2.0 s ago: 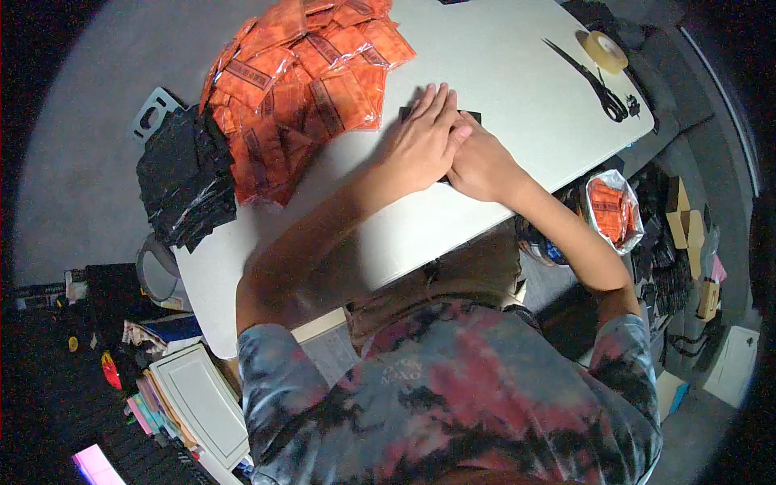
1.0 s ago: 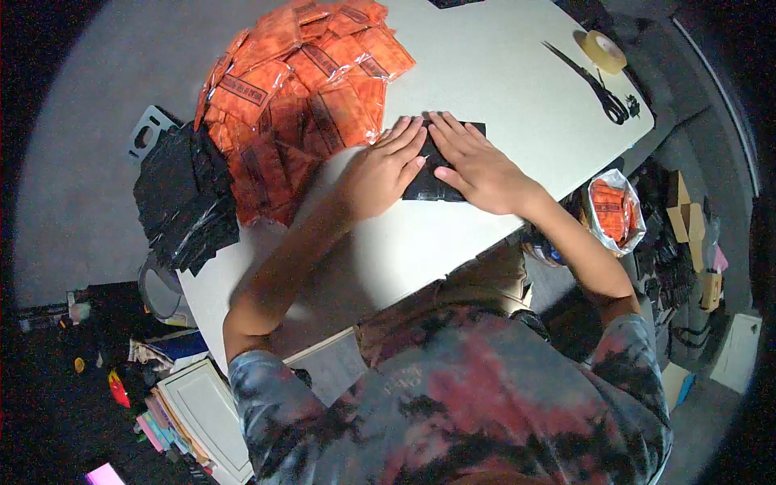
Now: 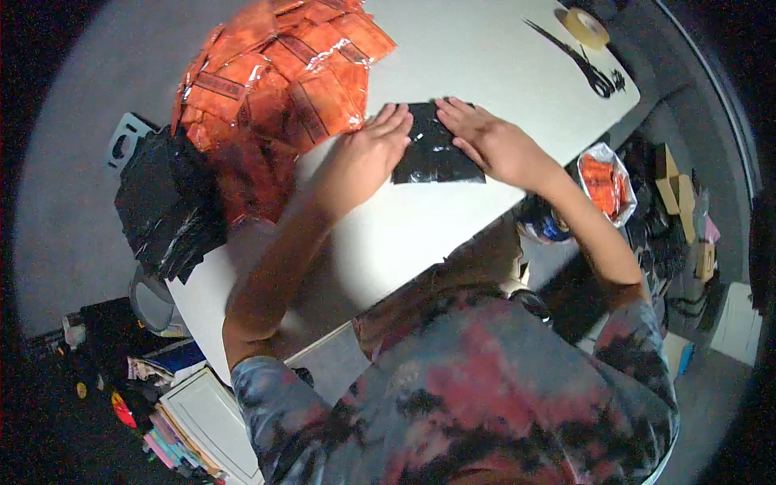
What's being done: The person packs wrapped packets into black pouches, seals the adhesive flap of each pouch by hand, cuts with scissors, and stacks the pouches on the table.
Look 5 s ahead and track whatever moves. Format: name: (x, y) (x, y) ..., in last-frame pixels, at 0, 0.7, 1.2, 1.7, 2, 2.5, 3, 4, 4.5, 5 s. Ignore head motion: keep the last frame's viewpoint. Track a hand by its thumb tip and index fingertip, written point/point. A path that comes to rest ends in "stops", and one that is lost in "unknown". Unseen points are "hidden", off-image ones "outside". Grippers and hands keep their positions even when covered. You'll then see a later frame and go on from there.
piece of clear tape: hidden hidden hidden (533, 194) (466, 123) (427, 115) (420, 118) (424, 119) (425, 121) (430, 121)
right hand: (459, 142)/(443, 111) (545, 202)/(511, 213) (536, 206)/(513, 213) (541, 190)/(540, 190) (486, 129)/(488, 128) (439, 100)/(438, 108) (429, 113)/(435, 121) (435, 112)/(446, 123) stops

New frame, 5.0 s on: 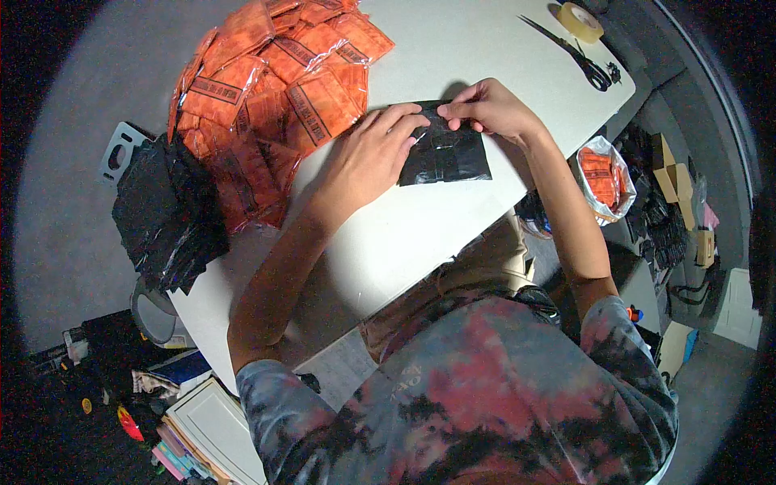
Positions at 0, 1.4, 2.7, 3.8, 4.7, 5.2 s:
black plastic pouch: (443, 143) (434, 144) (441, 164) (460, 134) (469, 131) (470, 131)
left hand: (412, 141)/(420, 122) (396, 135)/(405, 111) (452, 204)/(413, 119) (451, 171)/(429, 113) (448, 170)/(424, 104) (435, 157)/(416, 105)
right hand: (440, 112)/(446, 120) (430, 187)/(434, 124) (435, 186)/(424, 115) (446, 151)/(442, 96) (501, 169)/(492, 129) (508, 123)/(521, 125)

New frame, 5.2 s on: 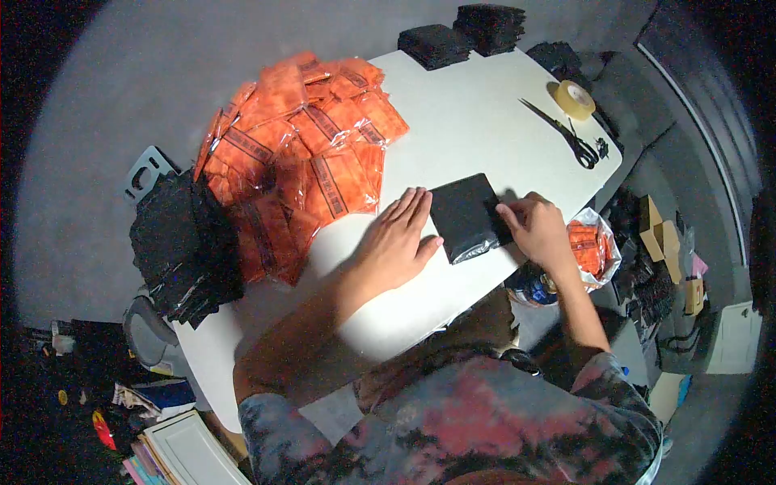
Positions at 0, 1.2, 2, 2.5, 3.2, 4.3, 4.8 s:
black plastic pouch: (468, 217) (436, 36) stops
orange wrapped packet: hidden hidden hidden hidden (261, 100) (435, 165) (477, 186)
left hand: (436, 239)/(424, 192) (415, 220)/(405, 166) (417, 226)/(408, 169) (406, 228)/(410, 177) (419, 226)/(411, 181) (411, 220)/(416, 200) (415, 221)/(409, 186)
right hand: (500, 211)/(512, 210) (452, 26)/(467, 27) (413, 30)/(439, 19) (413, 31)/(441, 21) (301, 105)/(278, 96) (412, 187)/(409, 148) (481, 204)/(505, 212)

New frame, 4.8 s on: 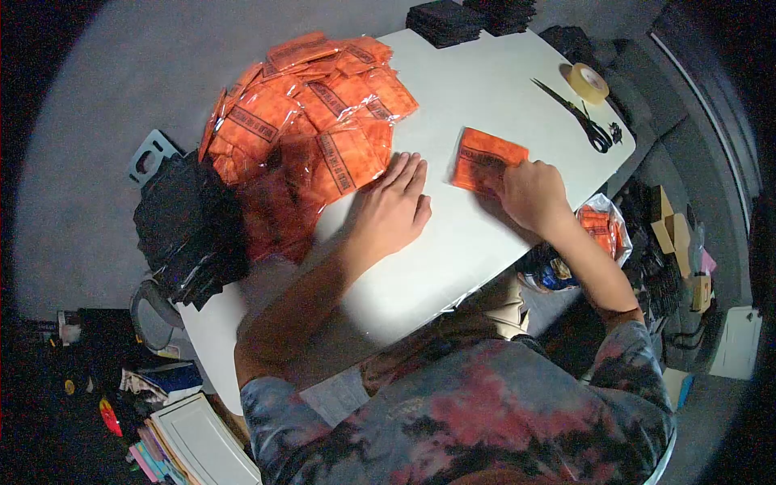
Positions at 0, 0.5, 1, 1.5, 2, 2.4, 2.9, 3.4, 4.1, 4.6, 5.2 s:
orange wrapped packet: (489, 162) (473, 190) (467, 187) (458, 187) (508, 145) (508, 145) (508, 145) (508, 145) (573, 167) (576, 154) (557, 150)
black plastic pouch: hidden hidden hidden (166, 241) (178, 224) (405, 170) (453, 207) (468, 221) stops
left hand: (424, 198)/(418, 162) (433, 204)/(434, 176) (451, 229)/(439, 179) (248, 175)/(234, 159) (180, 216)/(167, 212) (388, 217)/(392, 182) (423, 252)/(432, 185) (435, 266)/(440, 192) (538, 192)/(544, 173) (550, 172)/(549, 150) (547, 140)/(527, 119)
right hand: (492, 182)/(517, 191) (449, 196)/(443, 156) (472, 188)/(459, 152) (456, 207)/(433, 170) (479, 156)/(472, 119) (493, 148)/(489, 112) (520, 173)/(511, 135) (532, 177)/(524, 138) (574, 207)/(573, 181) (578, 166)/(573, 159) (574, 151)/(568, 147)

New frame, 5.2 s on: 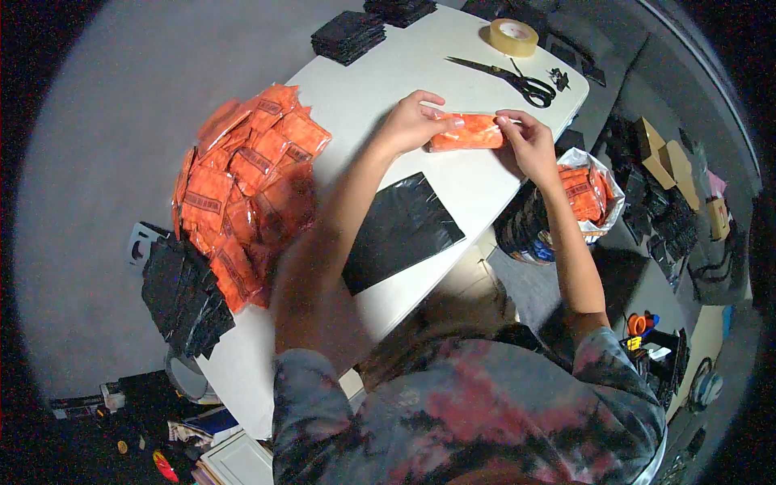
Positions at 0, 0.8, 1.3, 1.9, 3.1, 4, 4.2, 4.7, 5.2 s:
orange wrapped packet: (467, 131) (453, 170) (511, 149) (503, 184) (452, 212) (429, 195) (436, 183) (349, 84) hidden
black plastic pouch: (395, 233) (395, 233) (397, 229) (391, 207) (379, 197) (379, 203) (386, 204) (366, 140) (346, 131)
left hand: (461, 121)/(440, 106) (444, 174)/(442, 143) (422, 223)/(406, 200) (422, 204)/(423, 192) (406, 193)/(414, 180) (406, 187)/(403, 149) (415, 189)/(407, 159) (363, 108)/(342, 87) (336, 111)/(307, 91)
right hand: (498, 120)/(494, 118) (471, 171)/(470, 147) (533, 156)/(532, 148) (523, 190)/(522, 179) (469, 212)/(472, 194) (443, 222)/(449, 189) (442, 207)/(454, 200) (379, 96)/(381, 86) (349, 80)/(350, 66)

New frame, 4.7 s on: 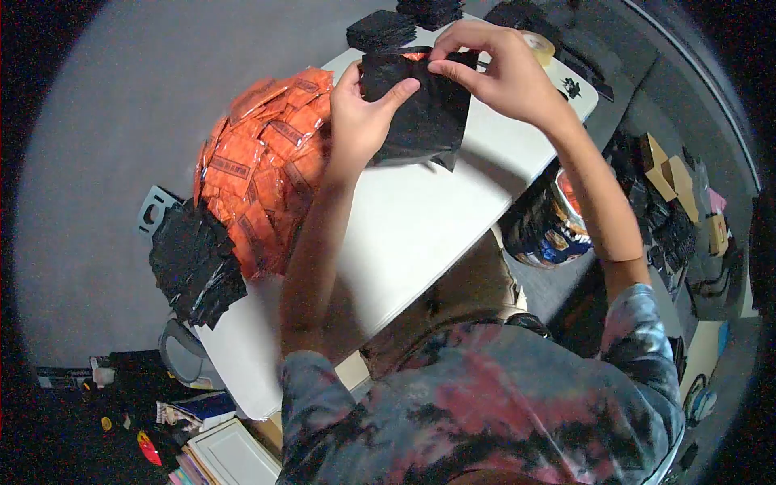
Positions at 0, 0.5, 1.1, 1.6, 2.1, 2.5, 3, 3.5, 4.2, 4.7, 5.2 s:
black plastic pouch: (416, 109) (394, 100) (416, 99) (417, 101) (405, 103) (408, 87) (428, 142) (428, 141) (428, 141) (434, 120) (417, 116)
left hand: (415, 82)/(396, 64) (395, 79)/(367, 61) (370, 84)/(327, 46) (420, 142)/(400, 91) (416, 132)/(399, 97) (406, 112)/(399, 108) (401, 130)/(379, 110) (403, 138)/(394, 132) (406, 136)/(389, 127) (412, 116)/(402, 109) (382, 82)/(387, 96)
right hand: (436, 70)/(438, 63) (409, 56)/(409, 46) (422, 48)/(424, 40) (431, 60)/(434, 54) (419, 63)/(420, 55) (440, 121)/(442, 114) (434, 141)/(439, 107) (411, 161)/(411, 130) (423, 134)/(431, 105) (456, 99)/(456, 95) (457, 83)/(466, 89)

